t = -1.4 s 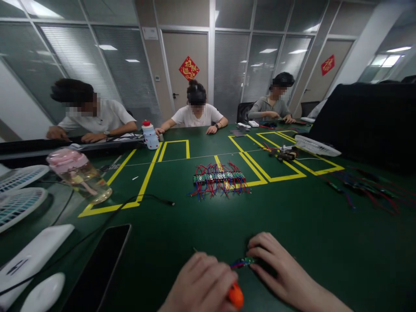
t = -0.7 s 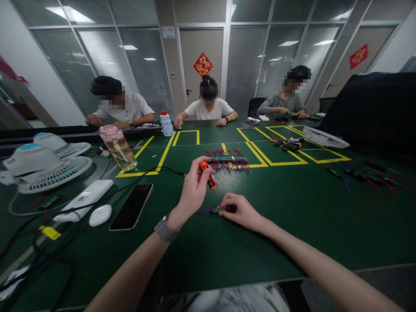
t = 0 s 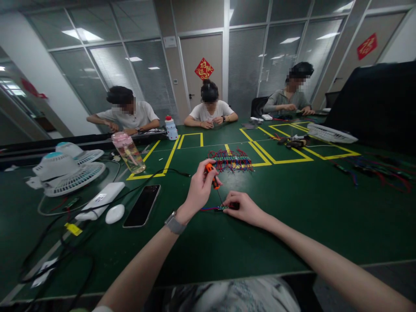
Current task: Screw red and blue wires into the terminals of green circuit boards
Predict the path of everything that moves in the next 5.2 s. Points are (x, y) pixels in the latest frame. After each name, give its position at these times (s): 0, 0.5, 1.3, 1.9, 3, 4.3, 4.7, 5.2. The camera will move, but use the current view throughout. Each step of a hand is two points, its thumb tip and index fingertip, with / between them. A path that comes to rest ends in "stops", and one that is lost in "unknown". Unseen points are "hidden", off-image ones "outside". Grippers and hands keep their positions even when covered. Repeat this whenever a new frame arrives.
orange and black screwdriver: (214, 178) (219, 183) (219, 182) (216, 182) (226, 185) (221, 185) stops
left hand: (215, 170)/(216, 163) (225, 177)/(226, 168) (219, 173)/(225, 170) (220, 169)/(221, 167) (229, 175)/(235, 169) (225, 175)/(226, 169) stops

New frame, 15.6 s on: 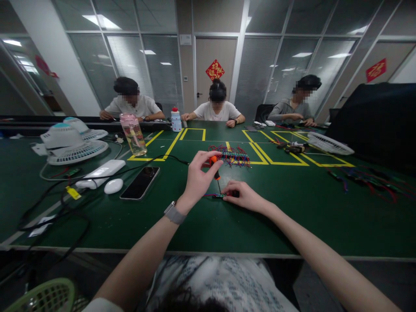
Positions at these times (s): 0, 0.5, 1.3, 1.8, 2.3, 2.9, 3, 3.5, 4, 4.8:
left hand: (221, 161)/(223, 154) (219, 160)/(223, 148) (217, 160)/(222, 149) (213, 157)/(217, 146) (222, 164)/(225, 150) (221, 162)/(223, 153) (218, 160)/(223, 151) (227, 164)/(234, 154) (229, 165)/(233, 156) (227, 165)/(230, 156)

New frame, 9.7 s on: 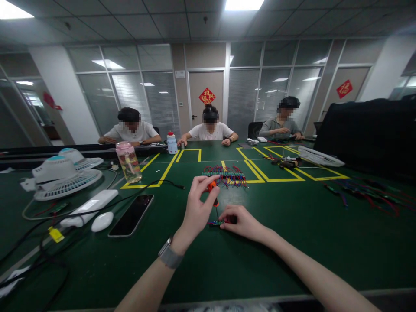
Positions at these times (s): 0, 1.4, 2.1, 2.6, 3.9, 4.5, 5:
left hand: (215, 187)/(218, 178) (215, 184)/(218, 175) (214, 185)/(218, 176) (212, 185)/(215, 172) stops

